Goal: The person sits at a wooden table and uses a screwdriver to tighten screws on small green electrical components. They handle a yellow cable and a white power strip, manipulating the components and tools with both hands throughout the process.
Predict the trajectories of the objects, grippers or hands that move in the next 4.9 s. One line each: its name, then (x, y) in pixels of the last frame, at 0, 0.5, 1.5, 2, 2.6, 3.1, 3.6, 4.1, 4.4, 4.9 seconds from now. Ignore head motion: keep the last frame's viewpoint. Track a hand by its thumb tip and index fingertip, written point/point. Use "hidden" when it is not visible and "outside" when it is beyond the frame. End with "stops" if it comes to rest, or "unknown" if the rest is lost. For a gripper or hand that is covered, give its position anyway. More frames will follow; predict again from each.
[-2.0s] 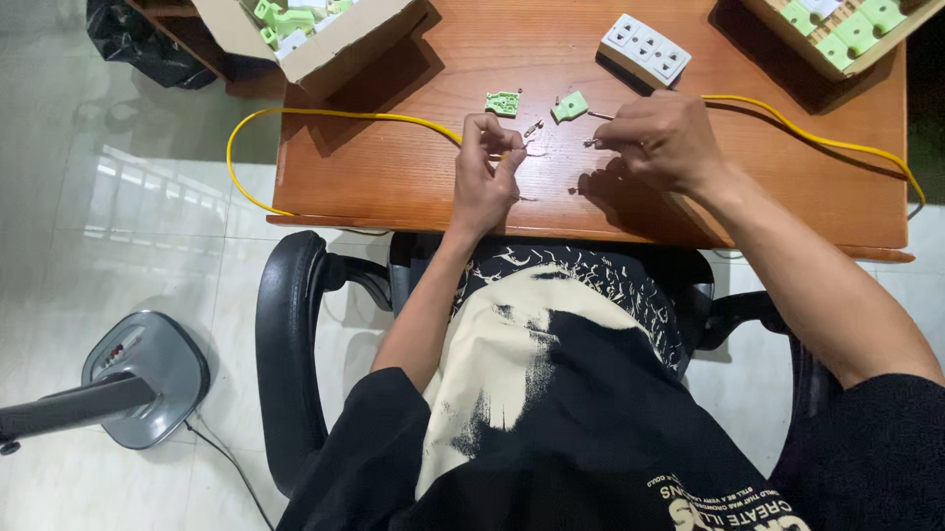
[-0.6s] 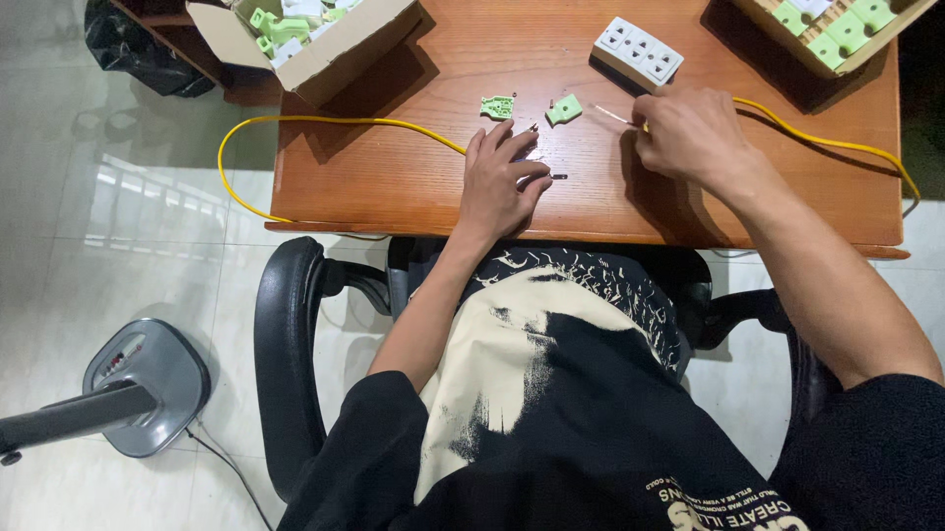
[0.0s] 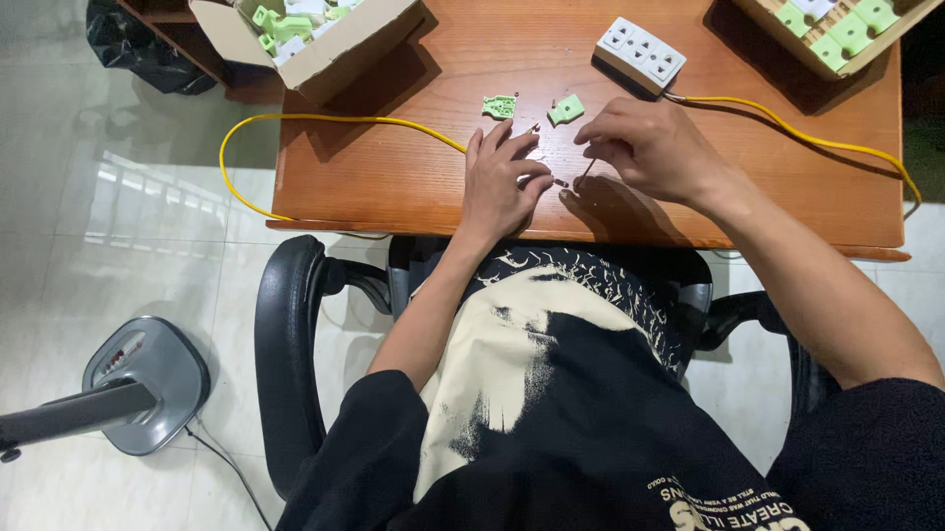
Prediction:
orange-handled screwdriver: (594, 159) (594, 159) (568, 169) (565, 163) (564, 164) (562, 165) (605, 126) (652, 144) stops
metal plug pin: (560, 183) (564, 181) (561, 186) (558, 186) (558, 187) (557, 186) (561, 184) (563, 188) (562, 176) (541, 169)
left hand: (551, 176)/(549, 176) (558, 186)/(554, 179) (557, 191)/(553, 182) (555, 190)/(554, 181) (556, 190)/(553, 181) (553, 187)/(553, 181) (555, 190)/(552, 188) (560, 186)/(553, 178) (562, 187)/(558, 174) (526, 160)/(511, 158)
right hand: (588, 147)/(581, 141) (586, 145)/(584, 142) (562, 154)/(576, 143) (579, 152)/(546, 147) (571, 172)/(538, 144) (566, 155)/(533, 143) (604, 118)/(601, 110) (583, 183)/(585, 170) (579, 177)/(582, 171) (548, 166)/(544, 152)

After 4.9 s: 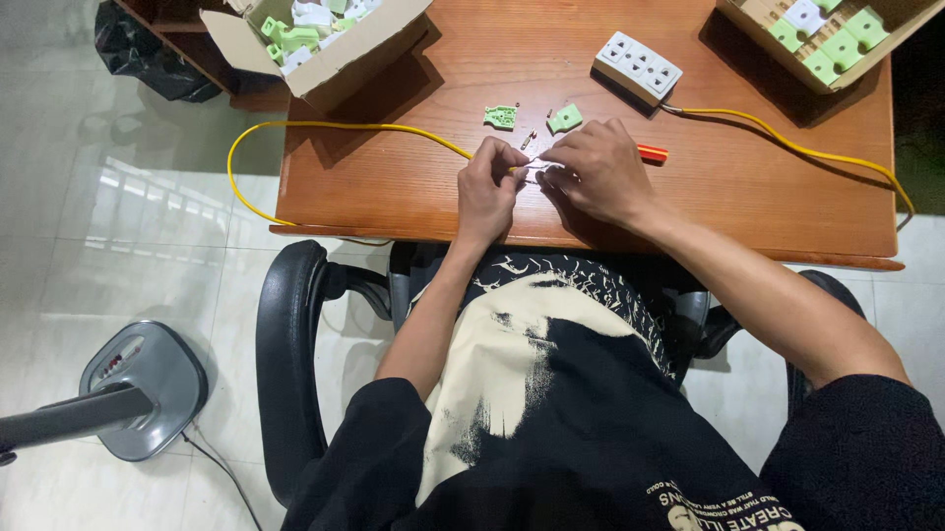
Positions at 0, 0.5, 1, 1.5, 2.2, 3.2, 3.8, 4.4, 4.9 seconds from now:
metal plug pin: (542, 177) (541, 188) (566, 175) (562, 178) (561, 174) (554, 171) stops
left hand: (528, 168)/(513, 166) (539, 167)/(539, 163) (536, 172)/(537, 169) (541, 169)/(542, 162) (541, 172)/(545, 165) (550, 184)/(552, 169) (550, 183)/(547, 174) (553, 183)/(551, 165) (552, 183)/(549, 164)
right hand: (549, 174)/(545, 160) (549, 164)/(553, 164) (570, 165)/(581, 153) (571, 174)/(577, 167) (570, 168)/(569, 162) (566, 169)/(563, 170) (564, 172)/(562, 176) (566, 173)/(572, 163) (565, 167)/(559, 168)

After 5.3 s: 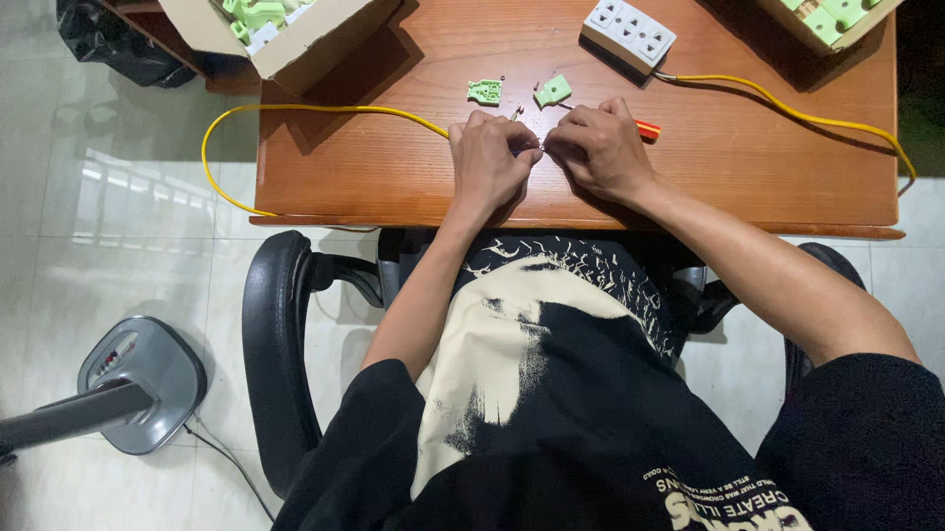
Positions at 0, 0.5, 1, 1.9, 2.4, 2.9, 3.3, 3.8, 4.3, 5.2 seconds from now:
orange-handled screwdriver: (641, 128) (641, 128) (641, 128) (641, 128) (641, 128) (641, 128) (641, 128) (641, 128) (605, 119) (561, 127)
right hand: (551, 149)/(549, 143) (554, 146)/(559, 138) (553, 142)/(549, 130) (552, 143)/(545, 145) (550, 139)/(547, 144) (553, 139)/(546, 141) (550, 139)/(546, 139) (548, 140)/(549, 138) (621, 125)/(624, 115) (597, 115)/(586, 120)

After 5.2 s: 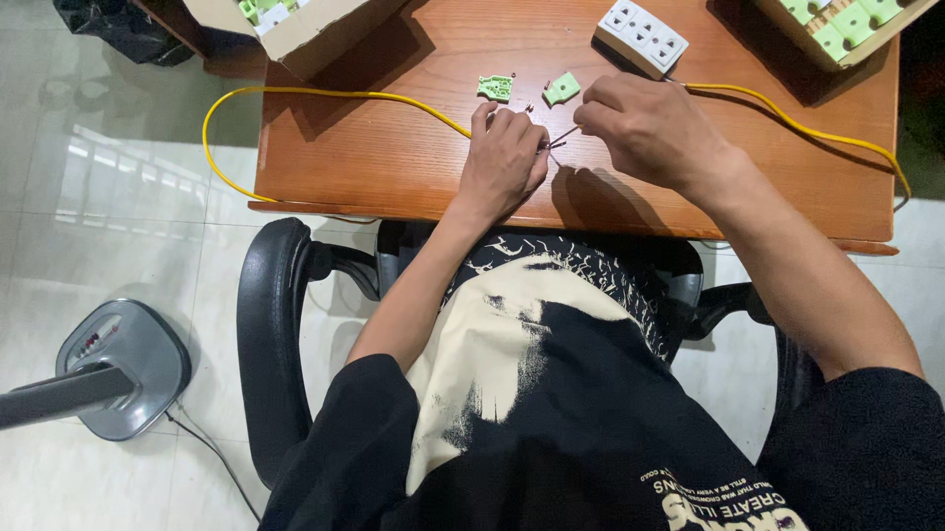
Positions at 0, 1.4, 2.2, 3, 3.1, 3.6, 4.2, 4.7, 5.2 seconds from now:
right hand: (607, 118)/(596, 122) (540, 136)/(595, 117) (549, 125)/(594, 106) (546, 134)/(592, 105) (567, 126)/(582, 102) (571, 126)/(594, 99) stops

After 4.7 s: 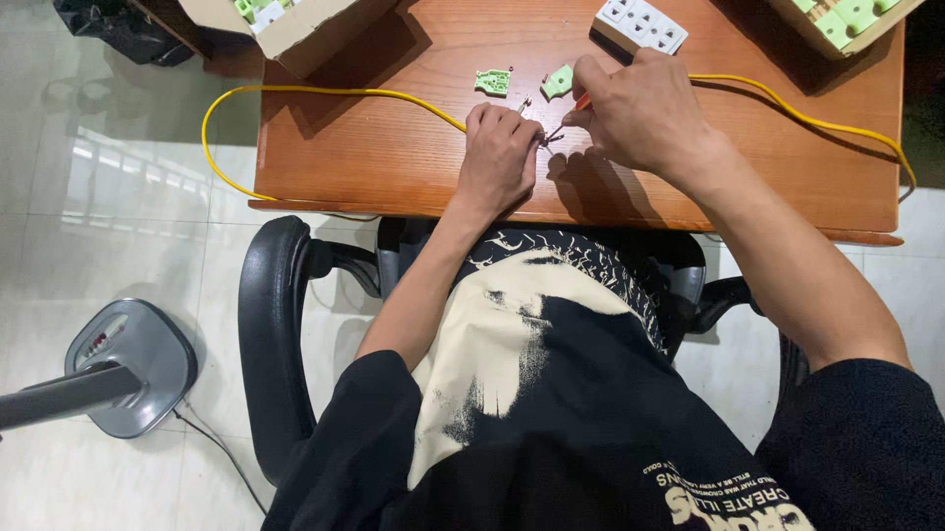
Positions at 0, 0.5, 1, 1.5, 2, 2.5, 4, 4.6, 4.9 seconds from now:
right hand: (569, 118)/(593, 86) (571, 116)/(592, 88) (570, 119)/(593, 86) (571, 119)/(593, 85) (573, 111)/(606, 77) (572, 110)/(606, 79) (572, 109)/(593, 92) (568, 117)/(593, 91) (569, 122)/(569, 98)

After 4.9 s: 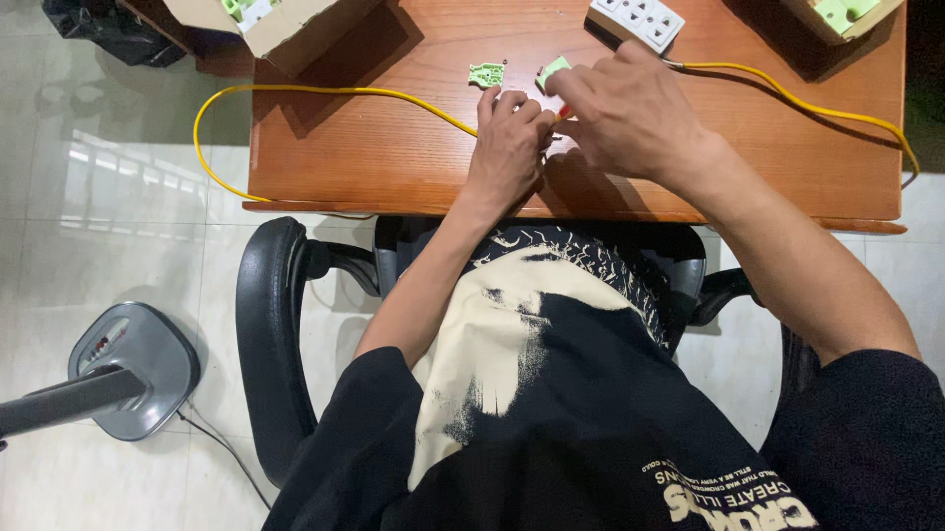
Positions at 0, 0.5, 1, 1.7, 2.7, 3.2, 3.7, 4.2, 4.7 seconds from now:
orange-handled screwdriver: (565, 111) hidden hidden (557, 121) (625, 61) (616, 90) (607, 97) stops
metal plug pin: (555, 139) (555, 139) (555, 136) hidden (544, 141) (545, 142) (546, 144) (529, 157) (532, 151)
left hand: (538, 130)/(547, 129) (542, 133)/(552, 124) (542, 138)/(546, 131) (553, 137)/(547, 126) (543, 153)/(527, 109) (529, 145)/(525, 141) (530, 145)/(527, 140) (519, 133)/(522, 128) (515, 136)/(514, 135)
right hand: (565, 115)/(565, 91) (571, 103)/(579, 116) (577, 104)/(579, 111) (547, 114)/(579, 106) (614, 66)/(622, 53) (610, 111)/(633, 87) (564, 130)/(571, 139) (541, 154)/(551, 157) (503, 111)/(515, 107)

